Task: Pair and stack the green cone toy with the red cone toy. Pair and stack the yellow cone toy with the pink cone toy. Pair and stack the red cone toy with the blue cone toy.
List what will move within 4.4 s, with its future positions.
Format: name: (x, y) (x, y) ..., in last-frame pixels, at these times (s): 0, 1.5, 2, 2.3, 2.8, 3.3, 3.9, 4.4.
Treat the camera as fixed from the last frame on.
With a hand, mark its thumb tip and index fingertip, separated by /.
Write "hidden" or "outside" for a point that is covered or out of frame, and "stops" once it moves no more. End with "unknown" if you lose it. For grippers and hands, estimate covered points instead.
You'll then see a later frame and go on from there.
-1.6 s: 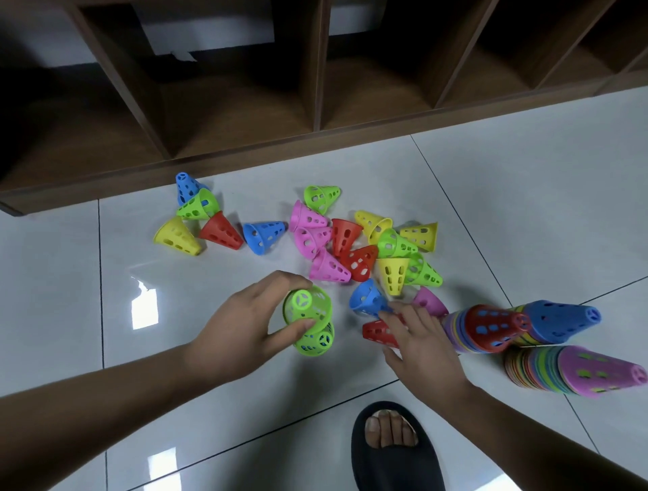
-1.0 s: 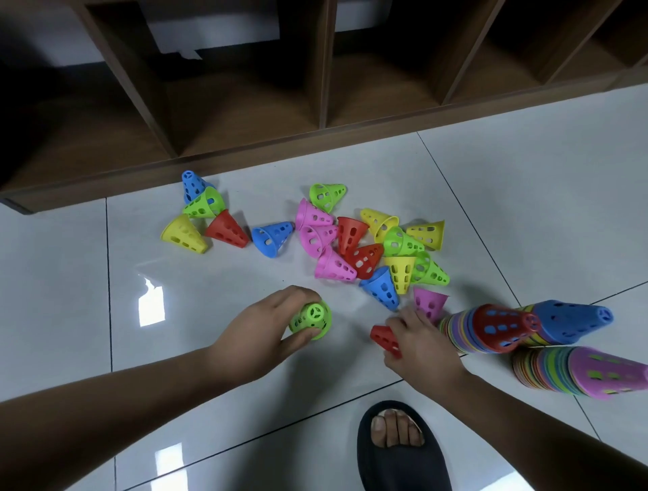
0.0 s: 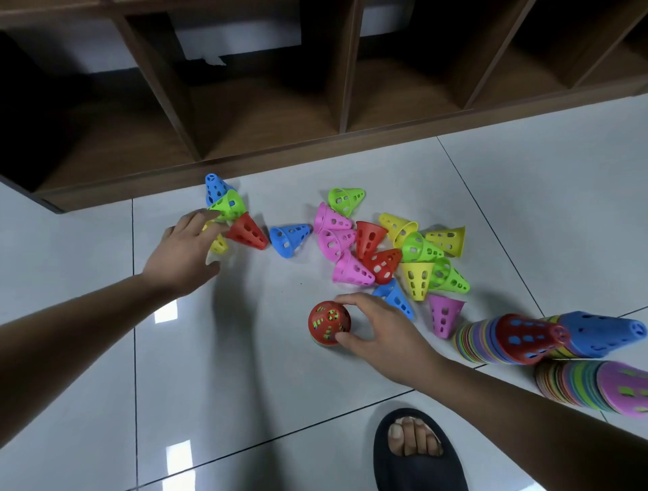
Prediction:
yellow cone toy: (216, 240) (330, 298) (328, 326) (318, 328) hidden hidden hidden hidden
pink cone toy: (444, 314) (395, 279) (353, 299) (342, 318) (327, 327) stops
red cone toy: (247, 232) (247, 232) (247, 232) (247, 232) (255, 239) (228, 256) (259, 257) (320, 295)
blue cone toy: (395, 299) (395, 299) (378, 302) (370, 303) (358, 306) (371, 299) (373, 290) (370, 264)
left hand: (216, 268)/(225, 227) (333, 317)/(328, 277) (332, 341)/(329, 304) (303, 332)/(311, 288) (244, 259)/(258, 216) (207, 268)/(219, 244) (271, 275)/(258, 250) (333, 310)/(326, 275)
right hand: (340, 334)/(336, 303) (418, 273)/(411, 279) (374, 284)/(368, 288) (359, 299)/(355, 310) (361, 307)/(360, 309) (380, 314)/(376, 291) (399, 284)/(394, 287) (397, 261)/(390, 263)

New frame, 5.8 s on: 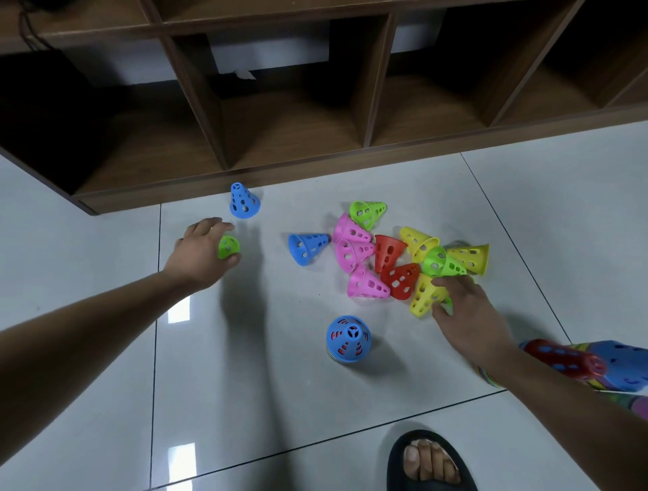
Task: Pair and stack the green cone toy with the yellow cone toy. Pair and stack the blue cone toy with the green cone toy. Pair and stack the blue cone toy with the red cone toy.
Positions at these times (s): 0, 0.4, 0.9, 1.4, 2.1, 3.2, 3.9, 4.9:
green cone toy: (228, 246) (214, 263) (243, 260) (327, 282) (348, 338) (348, 338) hidden hidden
yellow cone toy: (426, 296) (413, 317) (368, 297) (350, 338) hidden hidden hidden hidden
green cone toy: (448, 303) (448, 303) (448, 303) (448, 303) (453, 300) (391, 341) (352, 352) hidden
blue cone toy: (307, 247) (307, 247) (307, 247) (307, 247) (307, 247) (292, 275) (350, 316) (348, 340)
left hand: (237, 259)/(230, 230) (225, 273)/(213, 255) (254, 267)/(245, 243) (337, 295)/(333, 261) (308, 326)/(329, 294) (296, 293)/(293, 271) (361, 329)/(355, 297) (254, 235)/(248, 201)
right hand: (440, 310)/(438, 287) (433, 315)/(433, 308) (398, 299)/(388, 291) (380, 329)/(379, 326) (444, 320)/(463, 284) (385, 365)/(384, 323) (387, 339)/(379, 315) (389, 300)/(396, 290)

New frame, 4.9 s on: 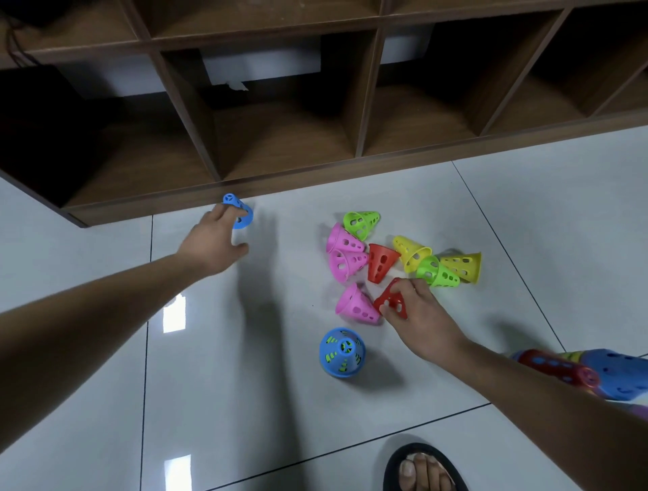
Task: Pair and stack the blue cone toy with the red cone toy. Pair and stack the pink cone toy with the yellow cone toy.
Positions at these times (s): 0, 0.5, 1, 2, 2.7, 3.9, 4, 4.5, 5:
blue cone toy: (238, 212) (239, 220) (284, 270) (326, 351) hidden hidden hidden hidden hidden
red cone toy: (392, 298) (391, 319) (401, 318) (350, 340) (365, 343) (365, 343) (365, 343) (365, 343) hidden
pink cone toy: (356, 305) (356, 305) (356, 305) (356, 305) (356, 305) (319, 309) (313, 303) (327, 276) (367, 334)
yellow cone toy: (464, 267) (464, 267) (464, 267) (464, 267) (464, 267) (452, 288) (447, 280) (372, 313) (369, 361)
left hand: (246, 246)/(240, 213) (233, 230)/(235, 199) (282, 283)/(278, 259) (336, 376)/(340, 327) (338, 358)/(353, 312) (319, 325)/(321, 299) (315, 320)/(314, 296) (333, 278)/(326, 262) (376, 341)/(373, 311)
right hand: (383, 311)/(389, 300) (388, 331)/(395, 308) (393, 331)/(399, 318) (339, 346)/(344, 308) (430, 304)/(415, 270) (454, 306)/(458, 285) (444, 299)/(448, 278) (371, 329)/(377, 297) (423, 338)/(401, 308)

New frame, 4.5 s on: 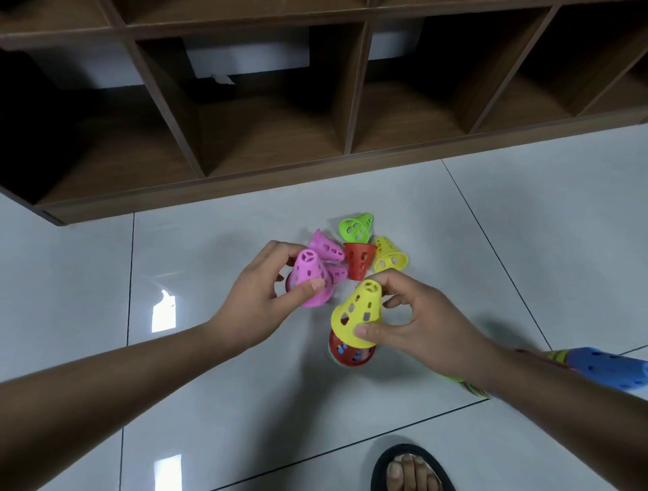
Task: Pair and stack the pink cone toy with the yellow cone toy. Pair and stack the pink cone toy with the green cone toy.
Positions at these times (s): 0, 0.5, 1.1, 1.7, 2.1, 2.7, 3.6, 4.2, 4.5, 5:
pink cone toy: (310, 278) (352, 337) (354, 343) (354, 343) (354, 343) (354, 343) hidden hidden hidden hidden
yellow cone toy: (357, 315) (355, 364) hidden hidden hidden hidden hidden hidden hidden hidden
pink cone toy: (337, 271) (337, 271) (337, 271) (312, 290) (301, 304) (336, 306) hidden hidden hidden hidden
green cone toy: (419, 279) (419, 279) (419, 367) (397, 370) (400, 374) (406, 284) (356, 341) stops
pink cone toy: (326, 246) (326, 246) (326, 246) (326, 246) (326, 246) (326, 246) (326, 246) (330, 256) (329, 266) (309, 280)
yellow cone toy: (389, 255) (389, 255) (389, 255) (389, 255) (389, 255) (389, 255) (389, 255) (387, 257) (386, 260) (398, 301)
left hand: (318, 279)/(312, 263) (362, 344)/(359, 313) (322, 336)/(345, 295) (314, 305)/(298, 285) (303, 324)/(292, 289) (360, 341)/(342, 289) (319, 358)/(329, 301) (317, 283)/(325, 240) (323, 286)/(316, 262) (306, 298)/(296, 271)
right hand: (357, 331)/(363, 298) (410, 339)/(389, 309) (398, 340)/(419, 327) (391, 392)/(387, 346) (404, 406)/(392, 356) (393, 309)/(413, 260) (358, 362)/(350, 315) (386, 266)/(384, 245) (384, 266)/(386, 255) (391, 305)/(391, 273)

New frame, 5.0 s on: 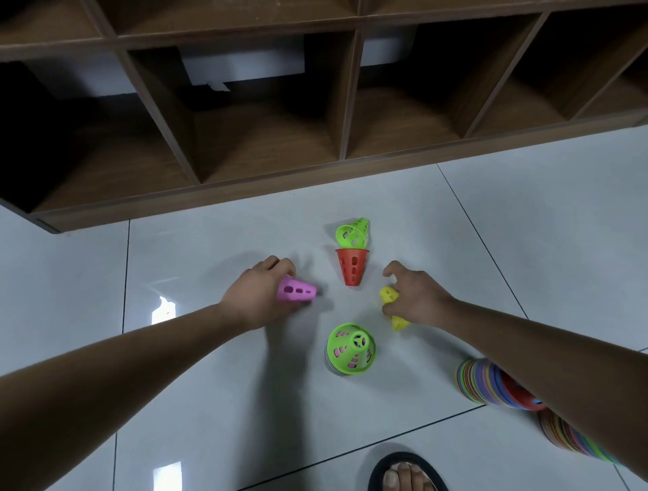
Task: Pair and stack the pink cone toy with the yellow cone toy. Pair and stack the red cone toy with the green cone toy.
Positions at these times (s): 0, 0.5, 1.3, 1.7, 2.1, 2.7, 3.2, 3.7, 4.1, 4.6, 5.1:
pink cone toy: (296, 291) (336, 309) (340, 352) hidden hidden hidden hidden hidden hidden hidden hidden
yellow cone toy: (394, 307) (403, 262) (368, 324) (350, 347) (353, 349) (353, 349) (353, 349) (353, 349) (353, 349) (353, 349) hidden
red cone toy: (352, 266) (352, 266) (352, 266) (352, 266) (343, 266) (317, 272) (244, 297) (241, 307) (259, 287) (348, 320) (335, 362)
green cone toy: (352, 234) (352, 234) (352, 234) (352, 234) (352, 234) (341, 230) (356, 284) (349, 286) (356, 275) (400, 261) (366, 359)
left hand: (301, 305)/(291, 277) (353, 327)/(333, 298) (357, 372)/(347, 330) (317, 370)/(325, 311) (325, 293)/(338, 256) (313, 288)/(323, 268) (252, 318)/(258, 285) (249, 321)/(258, 290) (270, 303)/(264, 280) (356, 320)/(351, 286) (359, 377)/(347, 324)
right hand: (387, 311)/(386, 278) (398, 256)/(408, 226) (355, 332)/(357, 288) (351, 361)/(343, 326) (368, 257)/(361, 247) (366, 243)/(355, 233) (389, 287)/(382, 289) (338, 283)/(360, 275) (356, 287)/(371, 282) (394, 263)/(404, 257) (349, 364)/(357, 319)

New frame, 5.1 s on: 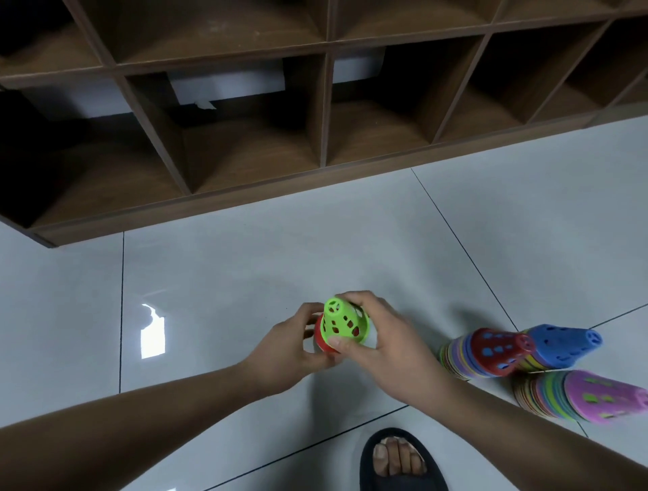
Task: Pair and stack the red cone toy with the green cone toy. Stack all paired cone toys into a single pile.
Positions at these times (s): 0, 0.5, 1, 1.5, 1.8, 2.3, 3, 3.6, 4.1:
green cone toy: (343, 321) (380, 332) (460, 344) (580, 373) (580, 373) (580, 373) (580, 373) hidden hidden
green-topped stack of cones: hidden (369, 334) (434, 344) (523, 386) stops
red-topped stack of cones: (485, 353) (485, 353) (485, 353) (485, 353) (485, 359) (466, 344) (521, 292) (446, 307) (477, 322)
left hand: (344, 355)/(332, 310) (372, 355)/(356, 319) (440, 364)/(410, 329) (490, 356)/(508, 306) (529, 367)/(539, 342) (504, 329)/(507, 311) (631, 290)/(644, 260) (535, 304)/(523, 274) (557, 330)/(557, 289)
right hand: (334, 340)/(339, 301) (362, 345)/(372, 306) (442, 398)/(443, 374) (462, 406)/(485, 378) (450, 386)/(476, 361) (447, 372)/(472, 357) (484, 338)/(504, 313) (438, 360)/(461, 318) (454, 399)/(470, 370)

